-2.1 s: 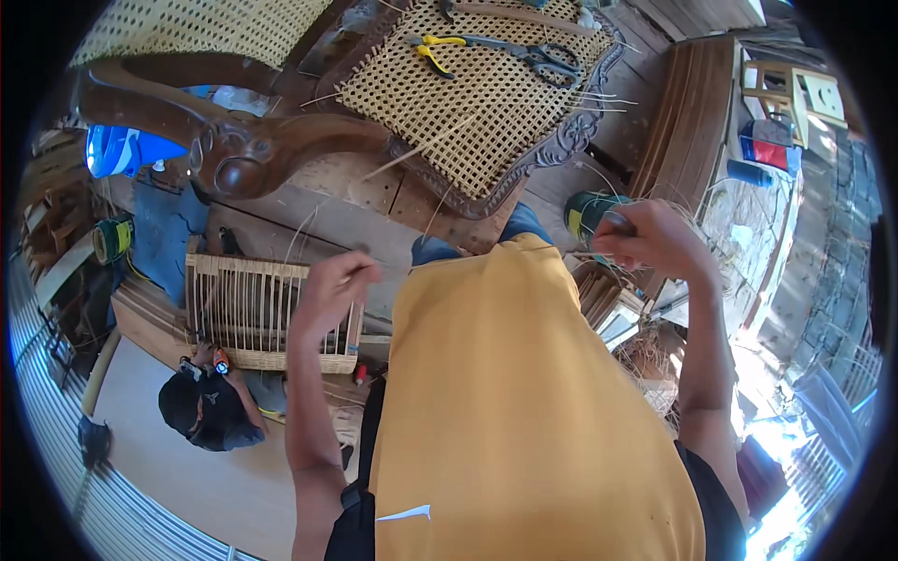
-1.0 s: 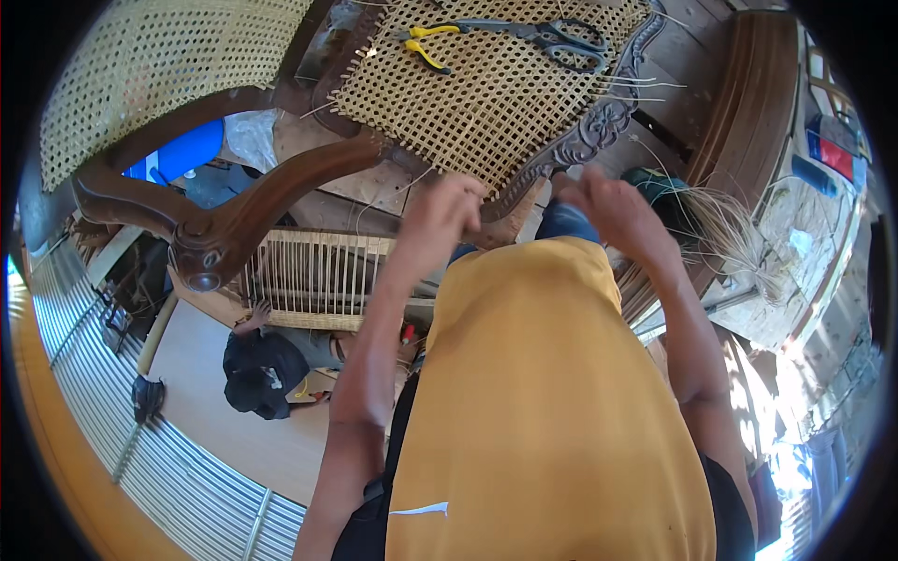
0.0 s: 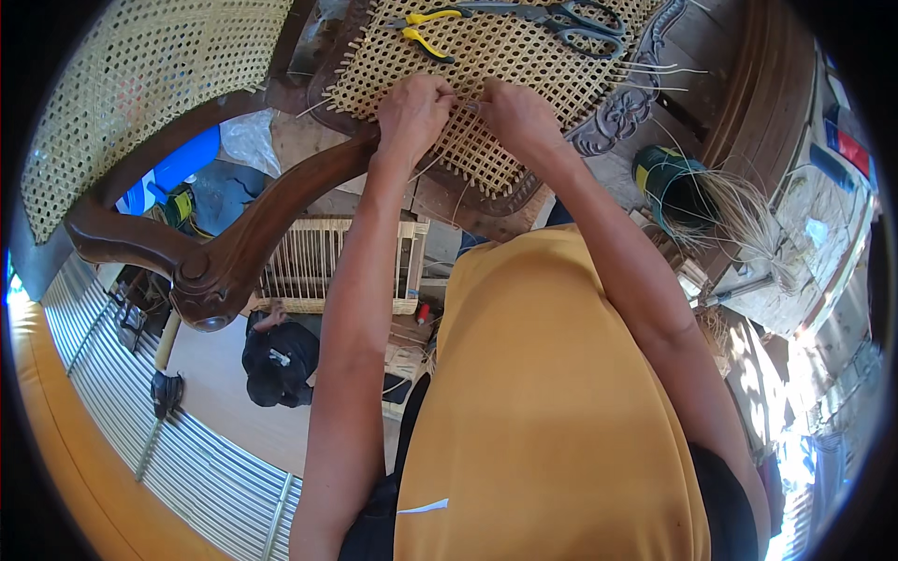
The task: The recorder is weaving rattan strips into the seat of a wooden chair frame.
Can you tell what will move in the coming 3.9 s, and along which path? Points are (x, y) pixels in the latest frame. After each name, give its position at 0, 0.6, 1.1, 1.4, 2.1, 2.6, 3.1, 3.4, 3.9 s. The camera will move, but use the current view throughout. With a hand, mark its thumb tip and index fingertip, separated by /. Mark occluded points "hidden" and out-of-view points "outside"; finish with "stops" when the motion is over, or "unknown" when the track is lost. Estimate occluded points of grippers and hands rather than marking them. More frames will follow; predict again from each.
thin rattan strip: (460, 104) (510, 88) (475, 106) (477, 101) (484, 104) (491, 98) (546, 86) (478, 121) (633, 95)
small dark-handled metal weaving tool: (476, 105) (523, 91) (500, 94) (487, 97) (501, 102) (501, 94) (504, 91) (506, 89) hidden
left hand: (452, 94)/(444, 92) (497, 96)/(491, 92) (459, 92)/(452, 91) (471, 100)/(463, 96) (467, 92)/(463, 94) (488, 98)/(471, 98) (506, 93)/(497, 85) (442, 102)/(427, 105) (401, 117)/(406, 122)
right hand: (482, 102)/(492, 99) (519, 88)/(544, 95) (489, 102)/(505, 101) (491, 100)/(514, 101) (512, 105)/(527, 103) (502, 97)/(521, 100) (578, 86)/(598, 94) (517, 103)/(528, 86) (766, 139)/(763, 121)

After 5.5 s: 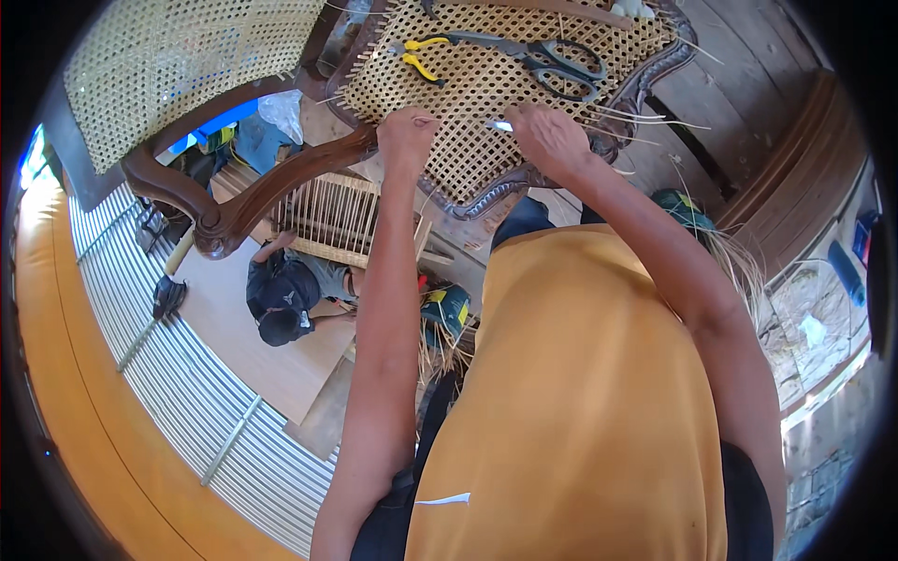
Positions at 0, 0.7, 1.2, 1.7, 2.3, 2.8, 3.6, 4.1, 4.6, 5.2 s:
thin rattan strip: (460, 121) (484, 123) (460, 123) (452, 117) (453, 118) (471, 116) (445, 261) (453, 257) (466, 235) (462, 252)
small dark-handled metal weaving tool: (501, 126) (555, 128) (494, 119) (479, 112) (494, 115) (530, 114) (603, 235) (609, 210) (524, 289) (564, 289)
left hand: (437, 121)/(428, 120) (435, 122)/(436, 122) (435, 123)/(434, 122) (438, 125)/(434, 122) (431, 124)/(430, 119) (433, 124)/(431, 116) (436, 258)/(437, 251) (430, 271)/(438, 272) (445, 257)/(448, 252) (402, 278)/(411, 274)
right hand: (525, 125)/(522, 120) (556, 136)/(569, 125) (502, 126)/(505, 113) (483, 120)/(492, 110) (497, 124)/(506, 110) (531, 120)/(542, 109) (565, 256)/(578, 251) (585, 204)/(587, 199) (485, 228)/(491, 221) (562, 216)/(569, 207)

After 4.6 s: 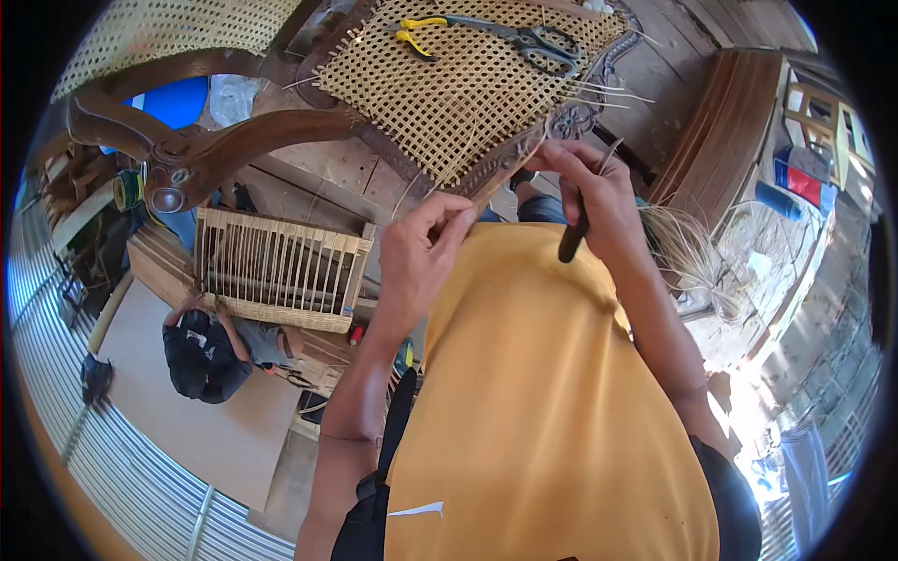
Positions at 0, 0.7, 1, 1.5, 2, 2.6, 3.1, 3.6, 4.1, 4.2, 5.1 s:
thin rattan strip: (502, 178) (504, 195) (504, 194) (523, 169) (482, 190) (478, 142) (464, 132) (469, 127) (476, 133) (476, 136) (525, 100)
small dark-handled metal weaving tool: (581, 217) (610, 216) (620, 211) (666, 159) hidden hidden (485, 110) (479, 104) (504, 104) (492, 108) (495, 105)
left hand: (473, 214)/(473, 211) (427, 244)/(432, 241) (411, 254)/(419, 249) (399, 252)/(403, 245) (454, 217)/(462, 208) (479, 155)/(477, 155) (448, 95)/(439, 97) (458, 93)/(448, 90) (493, 101)/(487, 96) (479, 97)/(473, 94) (505, 104)/(505, 93)
right hand: (540, 153)/(527, 162) (604, 139)/(601, 137) (618, 137)/(617, 131) (666, 95)/(663, 88) (521, 170)/(519, 170) (512, 147)/(529, 150) (490, 110)/(504, 109) (478, 101)/(487, 99) (510, 103)/(525, 109) (499, 108)/(513, 113) (543, 99)/(565, 107)

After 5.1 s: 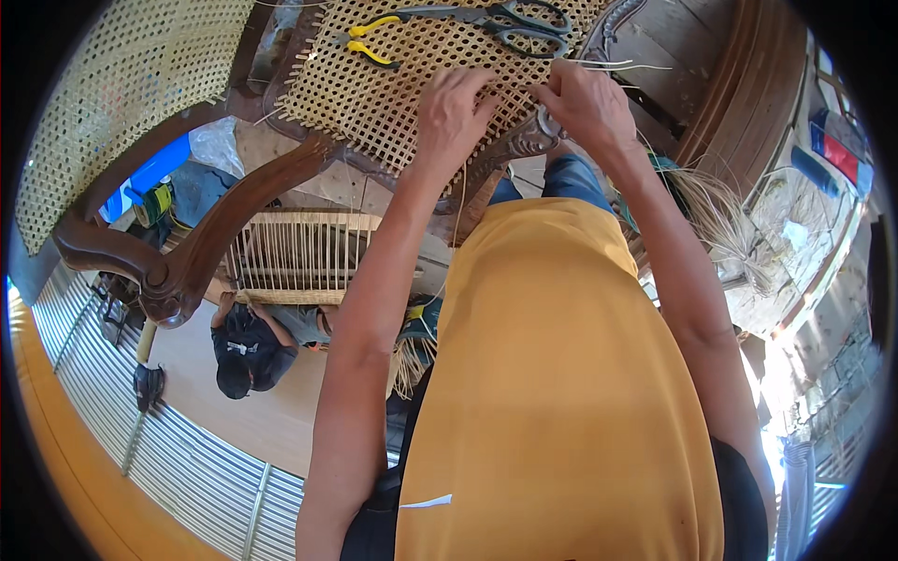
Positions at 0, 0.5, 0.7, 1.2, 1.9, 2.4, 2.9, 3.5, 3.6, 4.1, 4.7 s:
thin rattan strip: (511, 88) (465, 128) (464, 129) (525, 83) (454, 124) (439, 117) (409, 119) (596, 88) (612, 90) (708, 116) (506, 194)
small dark-handled metal weaving tool: (480, 97) (481, 96) (480, 95) (477, 88) (473, 78) (787, 122) (490, 72) (695, 92) (721, 102) (672, 117) (548, 166)
left hand: (488, 97)/(486, 84) (452, 81)/(445, 82) (463, 86)/(453, 84) (499, 94)/(497, 76) (387, 115)/(381, 128) (394, 127)/(390, 130) (383, 120)/(376, 124) (429, 106)/(425, 100) (427, 106)/(424, 100) (642, 97)/(627, 97) (492, 234)/(487, 222)
right hand: (532, 86)/(560, 90) (497, 95)/(506, 96) (491, 93)/(502, 93) (538, 87)/(563, 88) (499, 97)/(504, 88) (773, 151)/(778, 132) (515, 87)/(521, 77) (694, 101)/(698, 92) (718, 109)/(722, 97) (795, 145)/(796, 140) (558, 176)/(555, 164)

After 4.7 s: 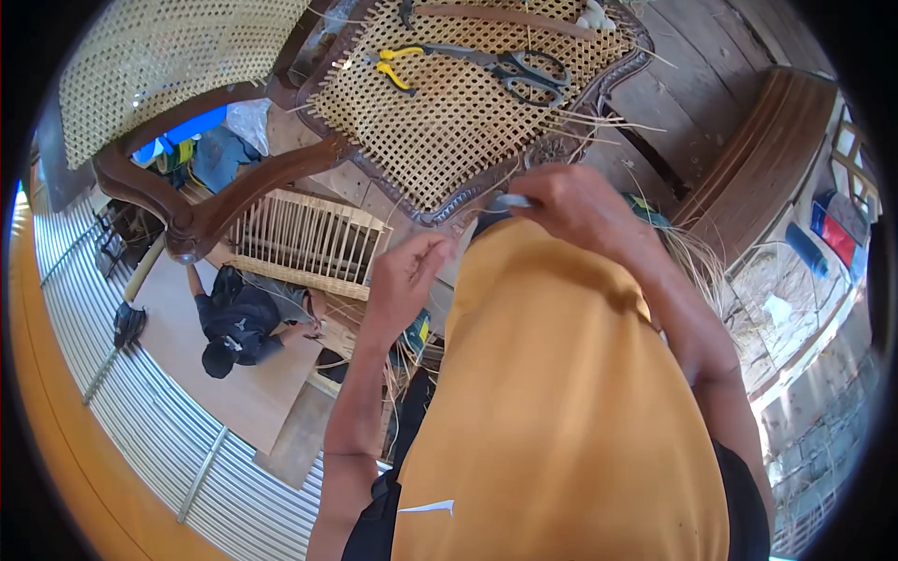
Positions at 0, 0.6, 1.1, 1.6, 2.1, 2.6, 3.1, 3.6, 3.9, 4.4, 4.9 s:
thin rattan strip: (474, 219) (426, 228) (447, 222) (486, 111) (483, 124) (489, 127) (522, 159) (496, 126) (510, 126) (538, 136) (514, 143)
small dark-handled metal weaving tool: (514, 202) (589, 168) (482, 198) (540, 137) (500, 135) (494, 130) (519, 136) (508, 134) (509, 133) (515, 133) (520, 133)
left hand: (456, 250)/(456, 240) (330, 284)/(337, 287) (430, 245)/(434, 234) (450, 138)/(457, 135) (470, 122)/(463, 118) (476, 123)/(474, 121) (506, 129)/(500, 124) (484, 117)/(480, 113) (496, 125)/(491, 119) (529, 136)/(522, 132) (500, 118)/(497, 117)
right hand: (519, 212)/(520, 201) (563, 189)/(563, 176) (464, 220)/(472, 211) (542, 138)/(556, 136) (514, 138)/(518, 134) (506, 133)/(512, 131) (527, 138)/(542, 137) (525, 139)/(527, 132) (515, 134)/(527, 133) (550, 134)/(573, 138) (535, 136)/(537, 124)

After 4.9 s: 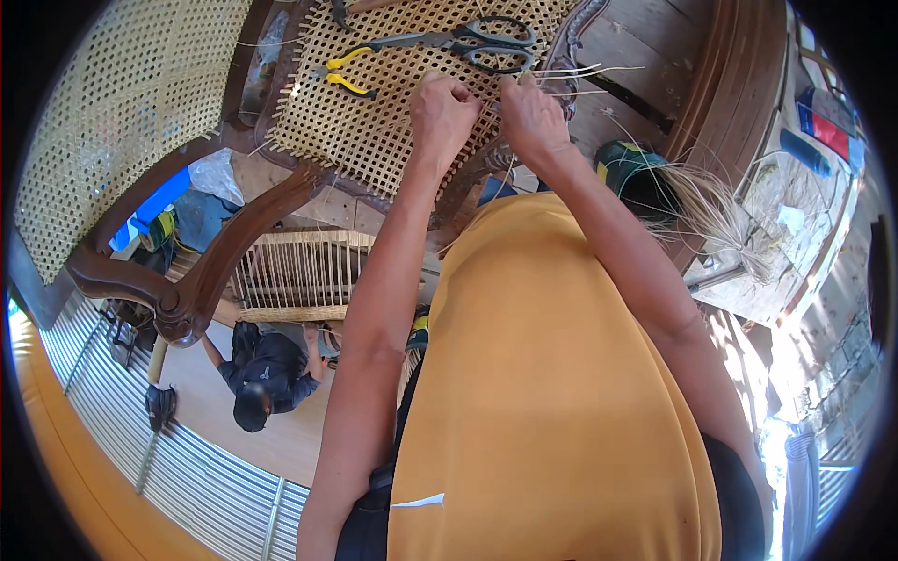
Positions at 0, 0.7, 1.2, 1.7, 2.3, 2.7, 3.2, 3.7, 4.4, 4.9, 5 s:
thin rattan strip: (494, 119) (519, 96) (500, 149) (488, 132) (626, 103) (470, 131) (448, 110) (563, 102) (602, 104) (643, 107) (686, 113)
small dark-handled metal weaving tool: (497, 107) (512, 96) (523, 88) (486, 92) (517, 96) (541, 99) (488, 102) (653, 107) (712, 119) (755, 141) hidden
left hand: (471, 97)/(468, 96) (473, 107)/(470, 100) (425, 118)/(414, 120) (421, 118)/(413, 117) (409, 132)/(403, 129) (424, 132)/(424, 132) (401, 134)/(388, 125) (458, 116)/(437, 114) (442, 119)/(441, 119) (538, 96)/(533, 86) (623, 111)/(614, 101)
right hand: (513, 106)/(512, 93) (556, 96)/(580, 95) (526, 101)/(539, 86) (508, 108)/(513, 98) (728, 132)/(729, 127) (577, 109)/(573, 99) (515, 106)/(516, 105) (649, 114)/(656, 110) (701, 121)/(713, 124) (744, 135)/(751, 134) (780, 149)/(780, 143)

